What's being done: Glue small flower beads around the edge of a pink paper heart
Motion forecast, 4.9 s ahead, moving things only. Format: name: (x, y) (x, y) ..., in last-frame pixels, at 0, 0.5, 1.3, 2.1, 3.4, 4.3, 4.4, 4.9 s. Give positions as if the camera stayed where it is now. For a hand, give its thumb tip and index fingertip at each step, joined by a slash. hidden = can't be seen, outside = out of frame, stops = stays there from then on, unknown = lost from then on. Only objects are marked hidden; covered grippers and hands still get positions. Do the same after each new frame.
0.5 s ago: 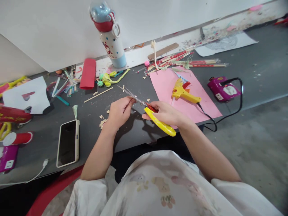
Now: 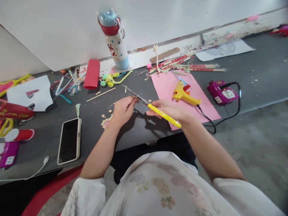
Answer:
left hand: (136, 99)/(138, 103) (137, 99)/(139, 104) (137, 99)/(136, 108) (136, 101)/(136, 105) (136, 100)/(134, 109) (134, 101)/(136, 108) stops
right hand: (145, 114)/(155, 113) (147, 112)/(158, 112) (143, 116)/(149, 103) (144, 112)/(152, 109) (143, 113)/(154, 111) (141, 115)/(148, 106) (140, 116)/(148, 104) (142, 116)/(149, 107)

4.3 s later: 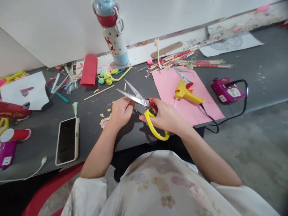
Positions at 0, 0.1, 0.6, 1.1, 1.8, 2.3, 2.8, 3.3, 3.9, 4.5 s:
left hand: (134, 100)/(136, 107) (135, 100)/(135, 108) (137, 101)/(137, 108) (137, 99)/(137, 105) (135, 101)/(135, 110) (137, 102)/(137, 112) (138, 102)/(137, 110) (138, 102)/(138, 107) (142, 105)/(139, 112) (142, 105)/(137, 112)
right hand: (141, 115)/(149, 105) (140, 117)/(148, 103) (142, 116)/(149, 106) (144, 111)/(152, 108) (142, 116)/(152, 103) (145, 115)/(152, 105) (145, 115)/(156, 112) (147, 117)/(159, 112) (145, 120)/(152, 105) (146, 118)/(154, 110)

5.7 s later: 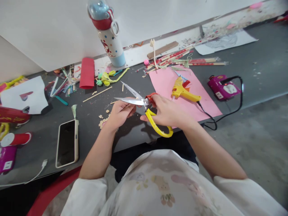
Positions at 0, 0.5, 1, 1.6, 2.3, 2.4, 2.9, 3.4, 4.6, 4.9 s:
scissors with red and yellow handles: (146, 103) (147, 104) (146, 102) (144, 103) (146, 105) (147, 105) (146, 106) (147, 100) (145, 80) (144, 80)
left hand: (137, 102)/(139, 109) (138, 101)/(139, 109) (133, 99)/(135, 101) (133, 102)/(136, 105) (138, 102)/(139, 110) (138, 102)/(139, 109) (134, 102)/(134, 104) (132, 96)/(134, 99) (121, 97)/(124, 95) (119, 97)/(122, 95)
right hand: (141, 117)/(148, 104) (143, 114)/(151, 108) (139, 109)/(148, 106) (138, 115)/(147, 104) (144, 114)/(150, 105) (145, 114)/(151, 106) (140, 115)/(152, 112) (141, 104)/(157, 110) (154, 86)/(154, 83) (155, 83)/(154, 81)

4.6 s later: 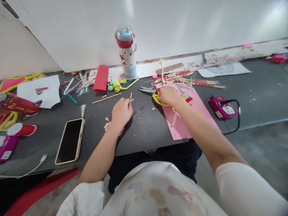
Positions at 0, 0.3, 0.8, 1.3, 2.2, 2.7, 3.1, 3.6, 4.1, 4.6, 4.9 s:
thin wooden stick: hidden hidden (125, 100) (117, 101) stops
tiny cut wooden piece: hidden hidden hidden hidden (146, 109) (147, 110) (149, 110) (150, 109) (168, 100) (168, 105) (168, 106)
left hand: (130, 104)/(132, 102) (128, 103)/(130, 101) (124, 102)/(126, 99) (131, 108)/(130, 109) (149, 110)/(145, 111) (150, 110)/(147, 110) (147, 110)/(148, 111) (148, 111)/(150, 110) (147, 112)/(150, 111) (150, 110)/(154, 109) (152, 109)/(154, 109)
right hand: (160, 97)/(160, 95) (161, 95)/(161, 93) (149, 99)/(148, 100) (149, 103)/(149, 104) (148, 110)/(146, 108) (148, 111)/(148, 112) (147, 112)/(149, 112) (150, 110)/(150, 112) (169, 101)/(169, 101) (170, 107)/(169, 107) (172, 108)/(170, 109)

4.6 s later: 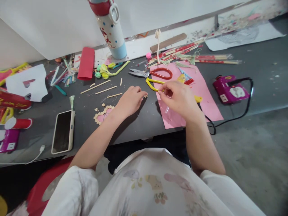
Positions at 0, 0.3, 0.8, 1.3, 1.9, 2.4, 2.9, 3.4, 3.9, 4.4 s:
small wooden flower bead: (146, 96) (146, 95) (144, 93) (136, 95) (131, 94) (133, 96) (130, 93) (130, 93) (133, 98) (133, 98)
tiny cut wooden piece: (159, 91) (160, 92) (151, 97) (141, 108) (144, 104) (137, 112) (141, 109) (153, 104) (146, 106) (141, 108)
left hand: (141, 98)/(146, 96) (144, 97)/(146, 96) (144, 94)/(145, 93) (135, 96)/(136, 93) (130, 95)/(131, 93) (133, 98)/(133, 95) (129, 94)/(130, 91) (131, 96)/(131, 89) (134, 99)/(136, 95) (134, 100)/(135, 95)
right hand: (161, 93)/(160, 93) (164, 94)/(162, 95) (154, 99)/(152, 100) (142, 110)/(143, 109) (147, 105)/(147, 105) (138, 114)/(140, 115) (144, 110)/(144, 110) (156, 104)/(155, 105) (145, 107)/(145, 107) (150, 103)/(149, 105)

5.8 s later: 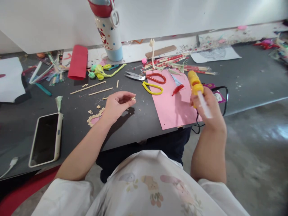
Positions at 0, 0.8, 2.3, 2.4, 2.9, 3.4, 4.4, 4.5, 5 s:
yellow hot glue gun: (195, 86) (170, 102) (161, 105) (161, 105) (161, 105) (164, 106) (169, 101) stops
left hand: (139, 102)/(134, 96) (135, 96)/(134, 92) (136, 98)/(134, 98) (136, 99)/(134, 97) (136, 99)/(134, 98) (135, 98)/(133, 97) stops
right hand: (191, 96)/(192, 92) (167, 110)/(163, 108) (161, 114)/(158, 119) (161, 114)/(159, 119) (161, 114)/(159, 119) (163, 114)/(158, 117) (154, 109)/(154, 109) (145, 110)/(145, 111) (143, 108)/(143, 111)

